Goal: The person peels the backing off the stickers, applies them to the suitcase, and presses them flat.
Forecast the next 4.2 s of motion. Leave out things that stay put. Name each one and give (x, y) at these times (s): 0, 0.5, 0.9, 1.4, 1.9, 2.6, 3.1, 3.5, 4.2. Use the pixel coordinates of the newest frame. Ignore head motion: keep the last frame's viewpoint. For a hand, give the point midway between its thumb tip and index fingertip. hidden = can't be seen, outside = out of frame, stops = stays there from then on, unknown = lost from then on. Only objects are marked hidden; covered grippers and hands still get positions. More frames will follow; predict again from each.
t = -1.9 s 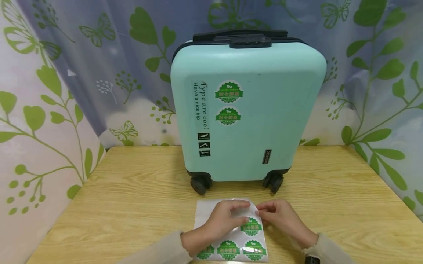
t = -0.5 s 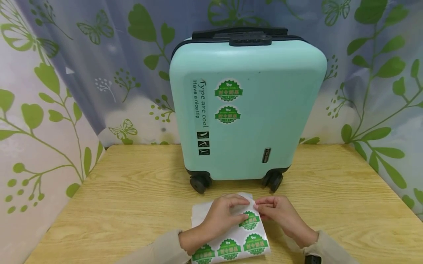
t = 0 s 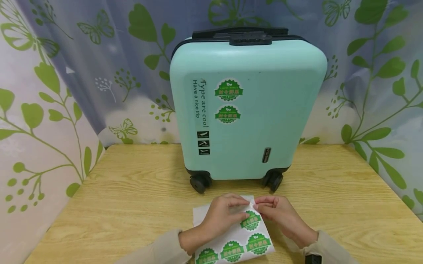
white backing sheet with green stickers: (231, 230) (230, 225) (230, 224) (230, 224) (231, 226) (230, 226) (231, 224) (230, 221) (231, 217)
round green sticker: (251, 221) (248, 220) (249, 220) (249, 220) (250, 220) (250, 221) (251, 218) (250, 213) (248, 207)
left hand: (248, 205) (247, 204) (247, 205) (246, 207) (245, 208) (245, 207) (244, 205) (243, 202) (240, 197)

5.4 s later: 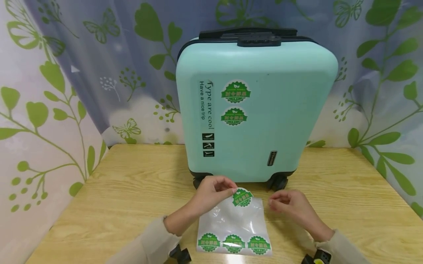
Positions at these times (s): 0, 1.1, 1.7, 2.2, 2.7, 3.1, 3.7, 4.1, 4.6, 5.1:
round green sticker: (242, 197) (240, 183) (239, 181) (238, 174) (237, 157) (240, 144) (238, 142) (237, 141) (235, 139) (232, 139)
left hand: (235, 187) (236, 173) (236, 171) (231, 162) (225, 152) (227, 147) (226, 145) (225, 144) (223, 142) (221, 142)
right hand: (265, 197) (251, 177) (248, 175) (249, 169) (248, 155) (251, 145) (249, 142) (247, 141) (245, 139) (242, 139)

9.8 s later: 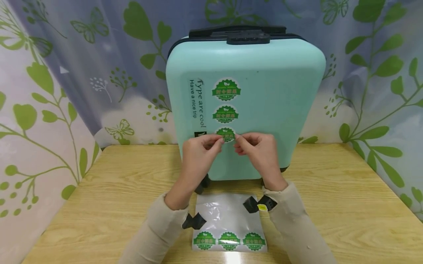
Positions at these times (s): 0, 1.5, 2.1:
left hand: (223, 138) (233, 132) (236, 137)
right hand: (233, 138) (234, 139) (242, 137)

